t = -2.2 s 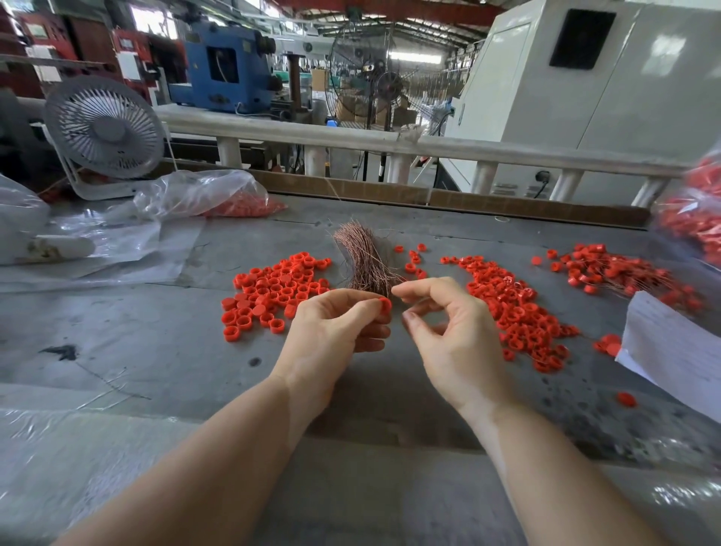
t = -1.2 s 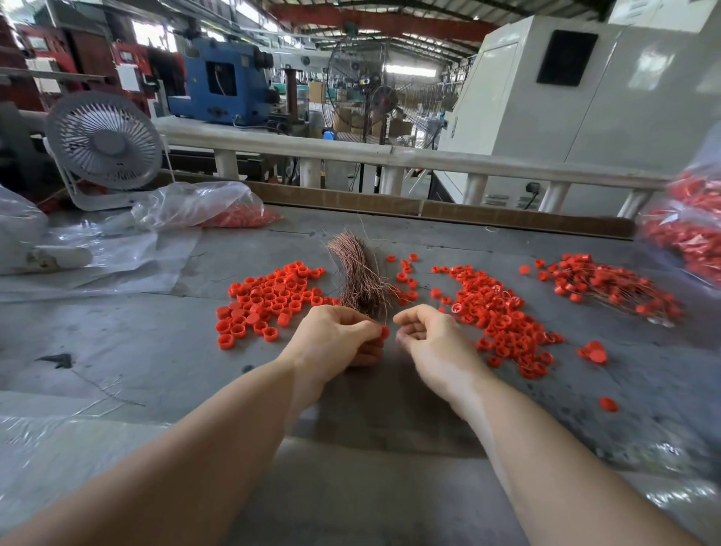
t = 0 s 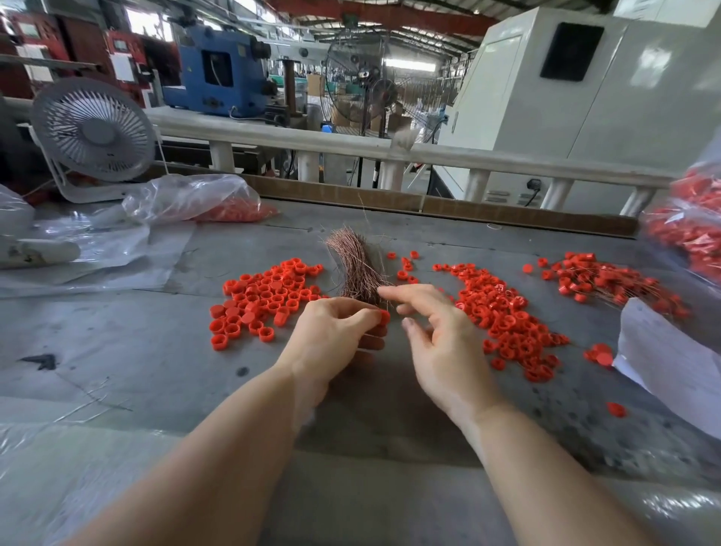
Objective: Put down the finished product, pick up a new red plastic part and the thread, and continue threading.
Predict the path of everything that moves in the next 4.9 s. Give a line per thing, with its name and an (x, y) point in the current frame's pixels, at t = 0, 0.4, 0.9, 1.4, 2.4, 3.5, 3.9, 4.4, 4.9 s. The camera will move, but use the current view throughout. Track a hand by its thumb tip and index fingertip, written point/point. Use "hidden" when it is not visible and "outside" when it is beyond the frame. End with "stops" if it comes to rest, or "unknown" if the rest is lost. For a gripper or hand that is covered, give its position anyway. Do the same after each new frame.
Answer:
red plastic cup-shaped cap: (384, 317) (388, 311) (393, 297) (391, 300) (395, 309) (381, 307) (383, 309) (375, 313) (371, 337)
red plastic insert plug: hidden hidden (397, 297) (396, 300) (420, 289) (385, 345) stops
left hand: (382, 310)/(392, 314) (387, 303)/(400, 309) (396, 304)/(408, 302) (395, 308)/(404, 307) (398, 312)/(399, 310) (388, 308)/(382, 308) (390, 316)/(387, 312) (380, 317)/(381, 305) (370, 331)/(382, 322)
right hand: (408, 323)/(375, 290) (392, 318)/(375, 298) (396, 299)/(393, 286) (393, 302)/(388, 293) (422, 289)/(419, 293) (399, 336)/(386, 321) (393, 316)/(380, 292) (407, 325)/(391, 316) (396, 338)/(392, 339)

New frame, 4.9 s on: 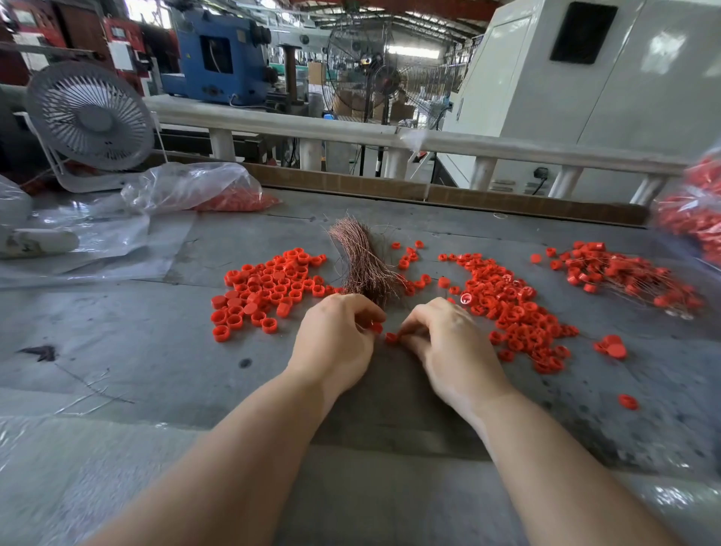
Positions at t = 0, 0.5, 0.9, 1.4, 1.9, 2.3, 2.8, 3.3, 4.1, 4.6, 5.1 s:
thin copper-colored wire thread: hidden hidden hidden hidden hidden hidden (405, 309) (411, 304) (401, 301) (400, 292) (404, 301)
left hand: (375, 322)/(387, 313) (391, 332)/(397, 321) (386, 321)/(390, 318) (408, 333)/(399, 324) (397, 325)/(396, 326) (390, 329)/(386, 327) (393, 308)/(391, 306) (393, 299)/(397, 300) (392, 297)/(396, 299) (377, 281)/(392, 274) (400, 299)/(415, 291)
right hand: (401, 329)/(397, 330) (402, 331)/(392, 328) (400, 329)/(397, 329) (424, 321)/(406, 320) (414, 321)/(410, 327) (417, 322)/(410, 328) (404, 296)/(406, 302) (415, 296)/(422, 312) (405, 303)/(396, 304) (409, 301)/(408, 310) (405, 302)/(403, 312)

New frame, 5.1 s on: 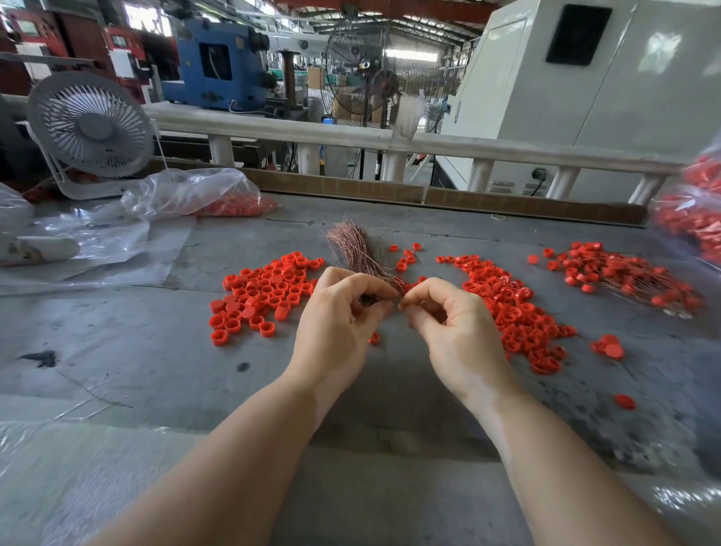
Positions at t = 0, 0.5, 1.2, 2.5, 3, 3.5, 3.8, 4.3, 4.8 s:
left hand: (395, 301)/(409, 293) (390, 299)/(396, 298) (390, 302)/(398, 294) (382, 303)/(390, 291) (385, 302)/(388, 297) (363, 288)/(367, 287) (370, 304)/(377, 298) (387, 302)/(389, 297) (366, 315)/(375, 294)

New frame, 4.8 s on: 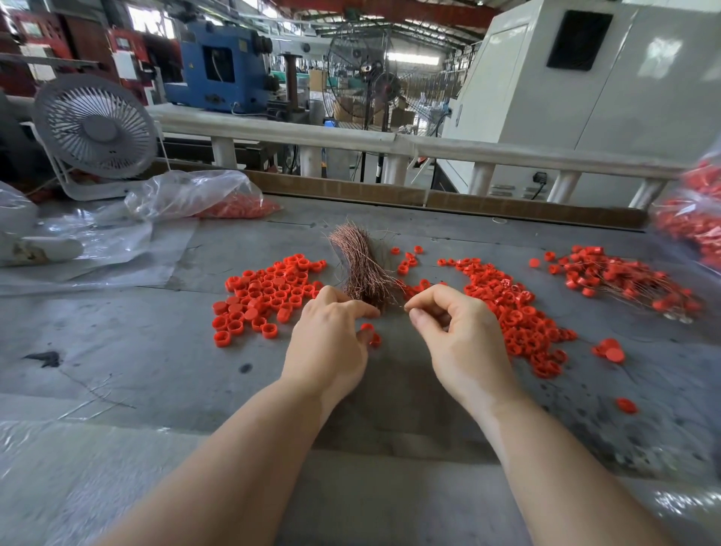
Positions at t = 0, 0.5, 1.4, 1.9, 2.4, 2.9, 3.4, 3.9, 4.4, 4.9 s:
red plastic cup-shaped cap: (366, 329) (375, 315) (388, 294) (394, 292) (395, 292) (396, 294) (396, 293) (394, 290) stops
thin copper-colored wire thread: (402, 306) (403, 303) (406, 296) (406, 296) (407, 297) (407, 299) (407, 299) (406, 295) stops
left hand: (368, 317)/(377, 297) (378, 314)/(383, 307) (386, 307)/(395, 282) (388, 306)/(401, 281) stops
right hand: (409, 309)/(404, 315) (413, 306)/(405, 311) (410, 294)/(404, 296) (404, 299)/(399, 300) (403, 300)/(400, 301) (402, 302)/(400, 303) (403, 300)/(399, 301) (399, 296)/(400, 299) (395, 297)/(394, 287) (392, 308)/(397, 301)

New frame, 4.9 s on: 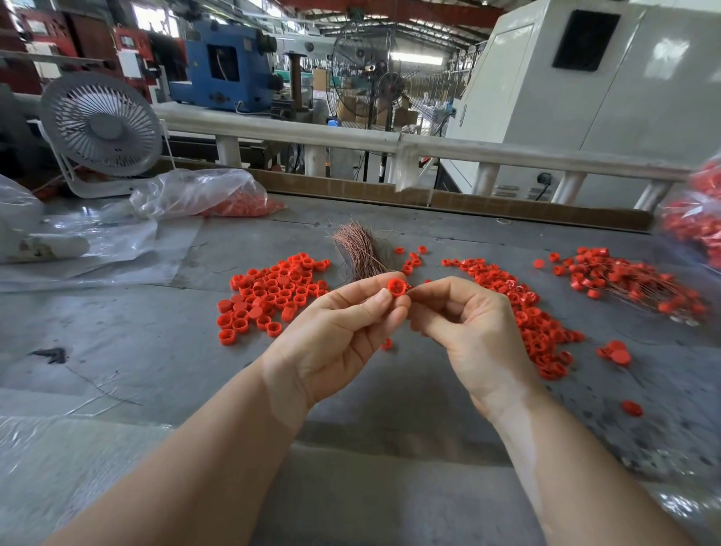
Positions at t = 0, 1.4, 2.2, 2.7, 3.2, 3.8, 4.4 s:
red plastic insert plug: (386, 344) (389, 345) (417, 290) (416, 290) (422, 288) (422, 285) (427, 282)
thin copper-colored wire thread: (411, 292) (404, 297) (423, 337) stops
right hand: (397, 308)/(403, 300) (391, 339)/(378, 338) (413, 296)/(417, 297) (410, 301)/(414, 288) (415, 287)/(422, 296) (418, 293)/(417, 287) (427, 289)/(426, 282)

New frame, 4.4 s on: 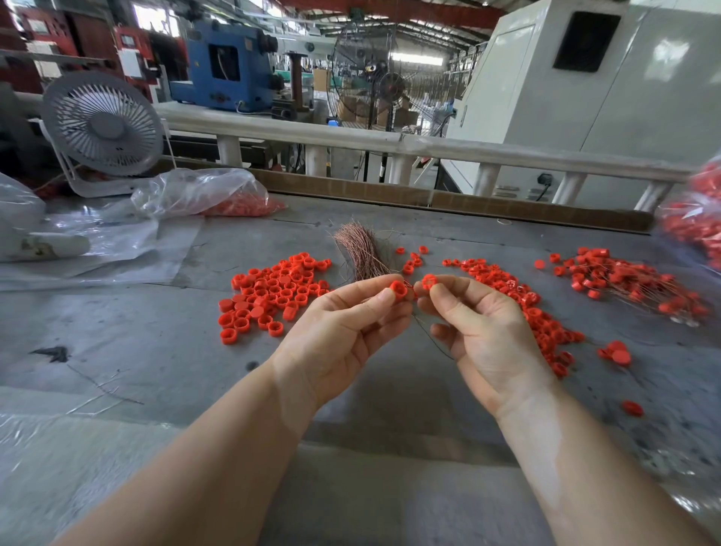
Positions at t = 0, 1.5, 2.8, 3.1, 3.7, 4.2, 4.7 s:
red plastic insert plug: (429, 281) (408, 291) (409, 295) (408, 297) (408, 296) (407, 295) (404, 289)
thin copper-colored wire thread: (427, 333) (421, 328) (421, 324) (420, 325) hidden hidden (419, 314)
right hand: (429, 288)/(428, 282) (409, 297)/(406, 290) (413, 298)/(406, 296) (414, 299)/(406, 299) (416, 296)/(409, 295) (413, 298)/(406, 296) (419, 293)/(405, 277)

